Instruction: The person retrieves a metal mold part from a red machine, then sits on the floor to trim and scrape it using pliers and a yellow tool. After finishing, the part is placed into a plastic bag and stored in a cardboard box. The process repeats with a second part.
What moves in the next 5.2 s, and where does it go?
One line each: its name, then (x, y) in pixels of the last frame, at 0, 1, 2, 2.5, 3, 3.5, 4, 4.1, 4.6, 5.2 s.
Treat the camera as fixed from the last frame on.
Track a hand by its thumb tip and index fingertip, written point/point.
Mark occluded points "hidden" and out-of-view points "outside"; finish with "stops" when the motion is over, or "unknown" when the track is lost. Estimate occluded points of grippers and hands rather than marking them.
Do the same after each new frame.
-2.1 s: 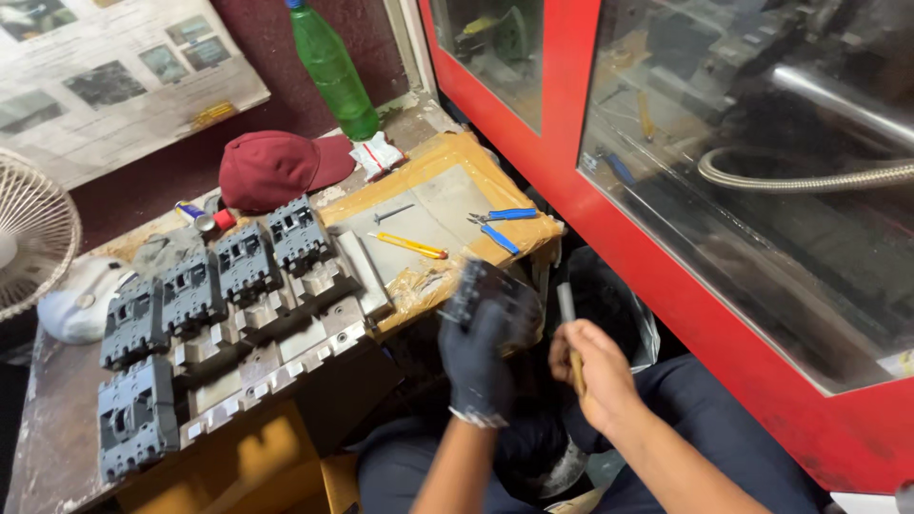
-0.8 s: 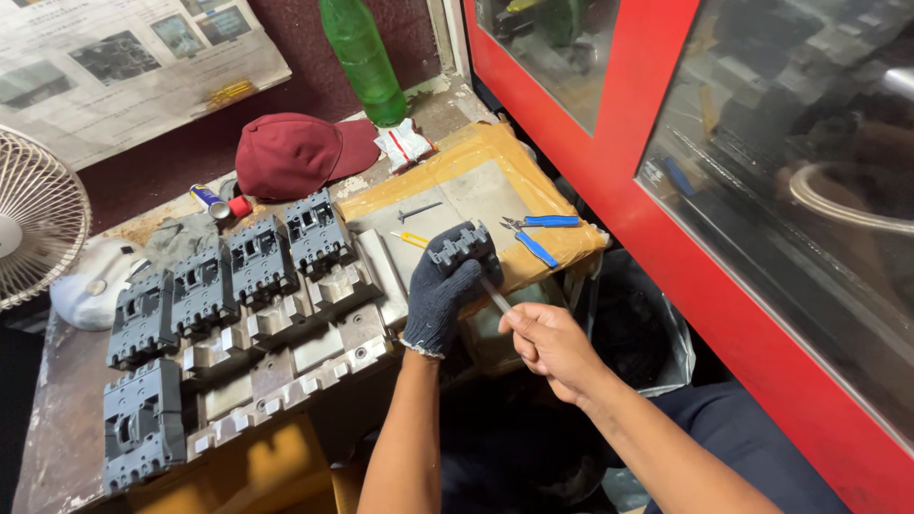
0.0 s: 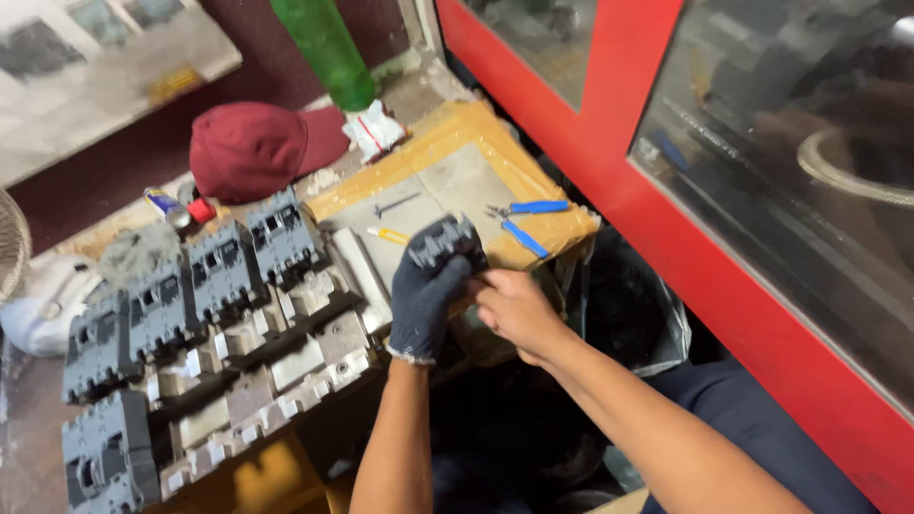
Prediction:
gray plastic breaker housing: (446, 247) (494, 400) (527, 422) (578, 487) (569, 466) (546, 457) (547, 458) (547, 458) (523, 443) (515, 450)
flat metal file with tan handle: (481, 284) (580, 351) (482, 246) stops
yellow utility knife: (393, 236) (393, 236) (561, 409) (603, 470) outside outside outside outside outside outside
left hand: (464, 262)/(451, 227) (508, 410)/(488, 367) (498, 402)/(513, 383) (525, 451)/(561, 411) (515, 431)/(563, 413) (502, 427)/(544, 409) (499, 428)/(544, 411) (499, 429)/(542, 412) (484, 431)/(513, 399) (492, 448)/(501, 397)
right hand: (479, 297)/(476, 308) (592, 368)/(578, 361) (590, 383)/(577, 375) (590, 453)/(589, 420) outside/(625, 511) outside outside outside outside outside

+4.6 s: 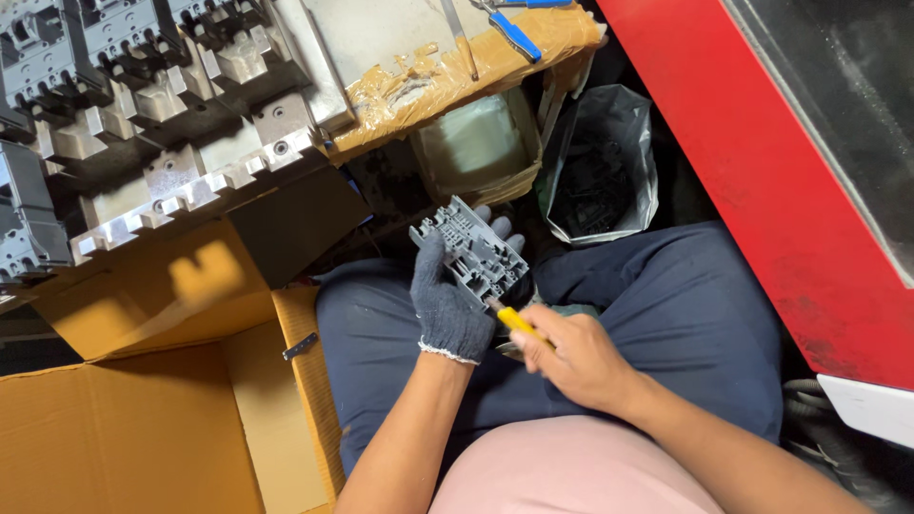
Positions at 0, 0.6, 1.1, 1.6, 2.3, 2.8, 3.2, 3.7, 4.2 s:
gray plastic breaker housing: (471, 253) (462, 255) (454, 253) (458, 260) (469, 262) (519, 312) (493, 275) (488, 276) (477, 273)
yellow utility knife: (517, 323) (505, 331) (531, 292) (533, 287) (555, 289) (601, 261) (560, 309) (524, 338) (552, 317)
left hand: (434, 236)/(467, 213) (439, 247)/(456, 207) (416, 238)/(446, 210) (418, 242)/(449, 216) (437, 263)/(465, 203) (493, 264)/(555, 256) (456, 251)/(513, 225) (454, 256)/(494, 226) (440, 253)/(477, 220)
right hand: (512, 345)/(515, 345) (507, 351)/(505, 327) (535, 309)/(531, 279) (541, 304)/(534, 275) (538, 302)/(530, 283) (558, 300)/(556, 254) (562, 310)/(551, 305) (522, 352)/(525, 349) (550, 330)/(538, 305)

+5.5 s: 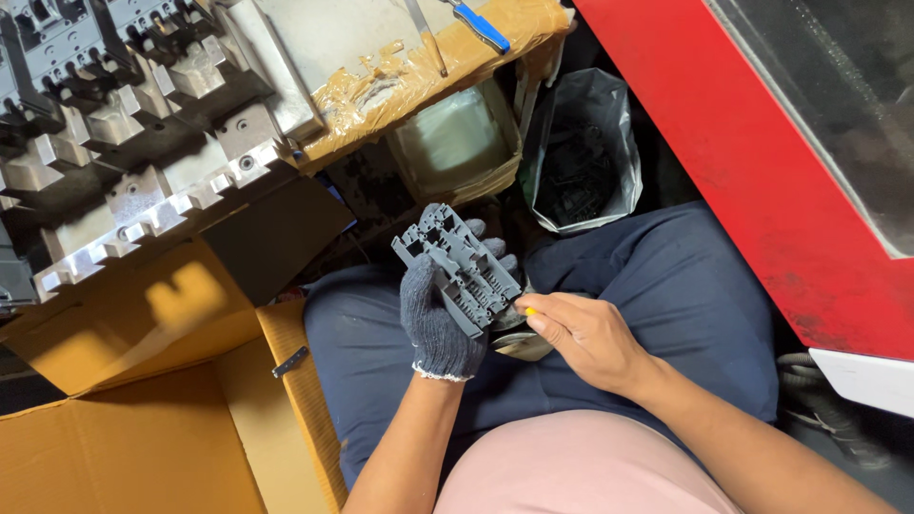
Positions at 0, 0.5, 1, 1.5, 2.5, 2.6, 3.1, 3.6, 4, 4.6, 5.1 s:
gray plastic breaker housing: (458, 268) (461, 270) (459, 270) (470, 273) (539, 250) (495, 267) outside (37, 145) (28, 157) (33, 141) (41, 146)
yellow utility knife: (530, 311) (524, 316) (523, 311) (554, 295) (593, 228) (581, 219) (551, 258) (552, 257) (535, 249) (524, 221) (374, 23)
left hand: (422, 261)/(458, 227) (427, 264)/(472, 237) (429, 268)/(471, 237) (430, 274)/(473, 223) (545, 298)/(486, 209) (514, 286)/(456, 196) (45, 130)/outside (77, 131)/outside (46, 125)/outside (71, 120)/(44, 127) (67, 128)/(48, 135)
right hand: (534, 319)/(524, 301) (527, 324)/(514, 304) (527, 318)/(519, 302) (522, 309)/(520, 286) (558, 231)/(560, 222) (559, 219)/(549, 208) (535, 242)/(521, 233) (534, 243)/(522, 234) (524, 246)/(514, 230) (516, 213)/(505, 195) (457, 120)/(444, 114)

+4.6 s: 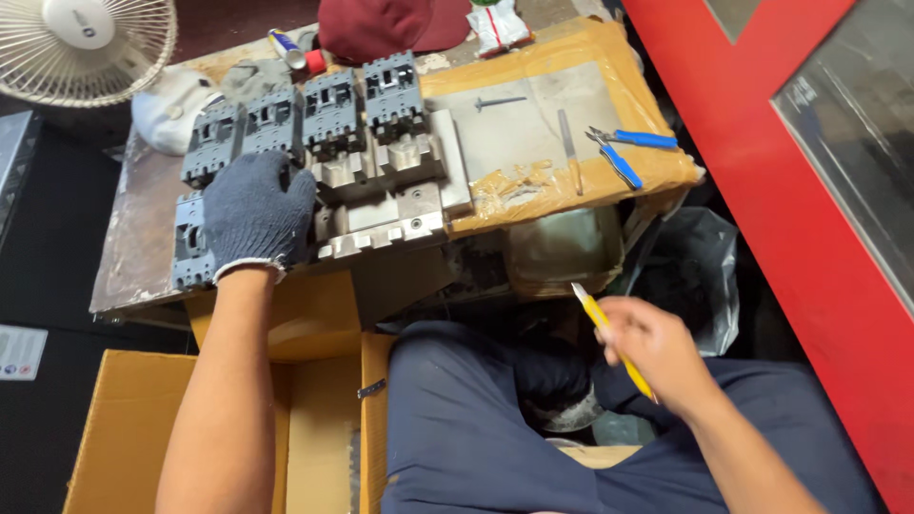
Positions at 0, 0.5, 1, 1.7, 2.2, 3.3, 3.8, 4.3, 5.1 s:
gray plastic breaker housing: (283, 183) (283, 186) (276, 202) (267, 226) stops
gray plastic breaker housing: (393, 94) (393, 94) (393, 94) (398, 98) outside (444, 181) (435, 181) (493, 339) (542, 386)
yellow utility knife: (611, 340) (528, 154) stops
clear plastic bag: hidden hidden hidden hidden hidden hidden hidden (593, 326) (571, 382)
left hand: (306, 174)/(287, 172) (300, 177)/(284, 176) (298, 174)/(289, 173) (422, 80)/(395, 73) (400, 21)/(373, 10) (397, 162)/(404, 157) (387, 162)/(394, 148) (460, 333)/(483, 311) (523, 369)/(541, 349)
right hand: (605, 331)/(597, 310) (573, 238)/(562, 228) (676, 340)/(664, 326) (628, 348)/(629, 331) (618, 352)/(619, 335) (565, 234)/(582, 219) (605, 225)/(607, 218) (632, 328)/(632, 345) (579, 390)/(579, 404)

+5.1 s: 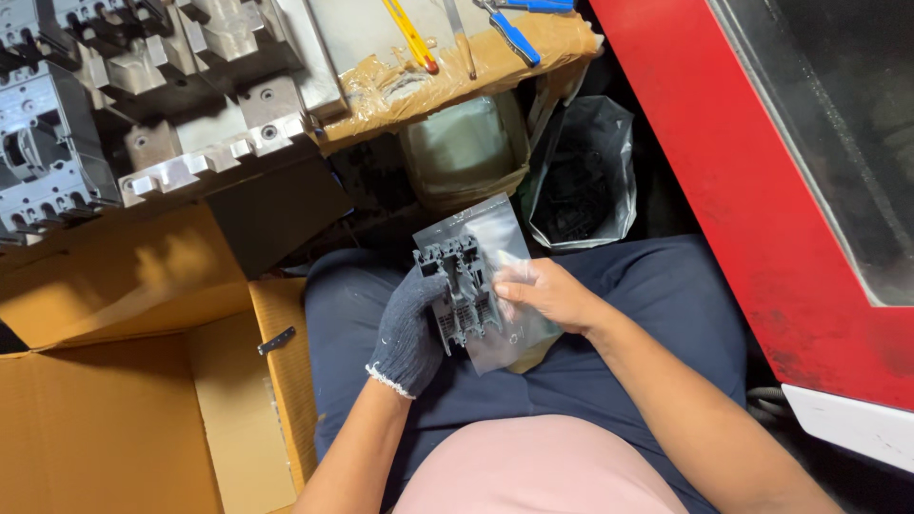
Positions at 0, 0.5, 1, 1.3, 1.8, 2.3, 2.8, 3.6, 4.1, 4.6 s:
gray plastic breaker housing: (460, 291) (436, 256) (477, 302) (495, 333) (467, 274) (475, 273) (475, 270) (497, 274) (500, 315) (492, 320)
clear plastic bag: (490, 283) (516, 246) (528, 240) (553, 221) (539, 227) (516, 249) (483, 248) (498, 265) (500, 305) (491, 312)
left hand: (438, 279)/(455, 254) (411, 256)/(414, 235) (456, 304)/(467, 285) (466, 332)/(482, 314) (443, 300)/(447, 275) (452, 286)/(451, 248) (485, 283)/(457, 246) (478, 275)/(462, 248) (498, 290)/(495, 262) (449, 269)/(459, 242)
right hand: (499, 289)/(501, 302) (531, 234)/(529, 254) (543, 232)/(531, 247) (567, 216)/(544, 229) (552, 230)/(530, 237) (520, 251)/(499, 284) (492, 271)/(512, 248) (516, 257)/(528, 266) (514, 284)/(517, 278) (509, 287)/(461, 313)

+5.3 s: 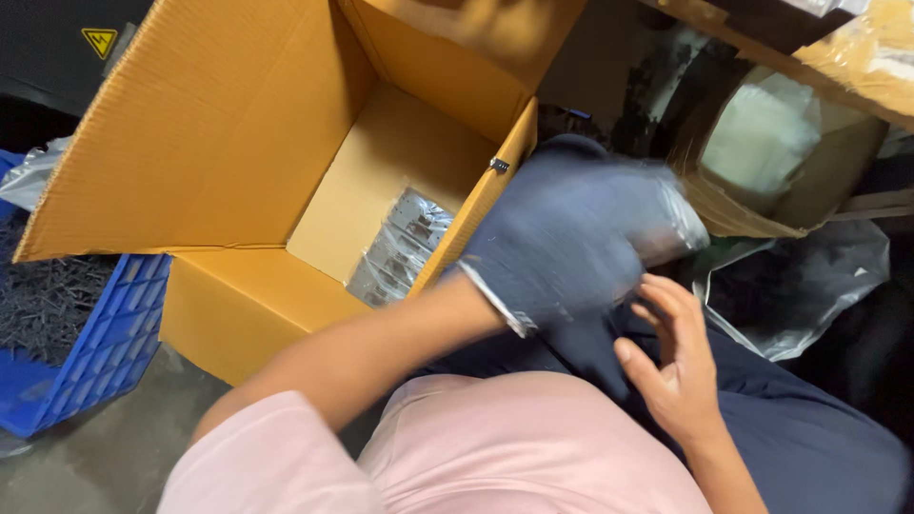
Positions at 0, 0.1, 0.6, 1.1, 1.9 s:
gray plastic breaker housing: (660, 221) (550, 121) (455, 183) (437, 190) hidden
clear plastic bag: (671, 214) (561, 110) (453, 194) (426, 189) hidden
left hand: (622, 245)/(653, 223) (538, 146)/(547, 126) (471, 179)/(472, 173) (474, 185)/(469, 180) (678, 354)/(674, 336)
right hand: (628, 342)/(660, 290) (642, 328)/(658, 284) (649, 317)/(659, 291) (654, 308)/(666, 282) (737, 314)/(747, 301)

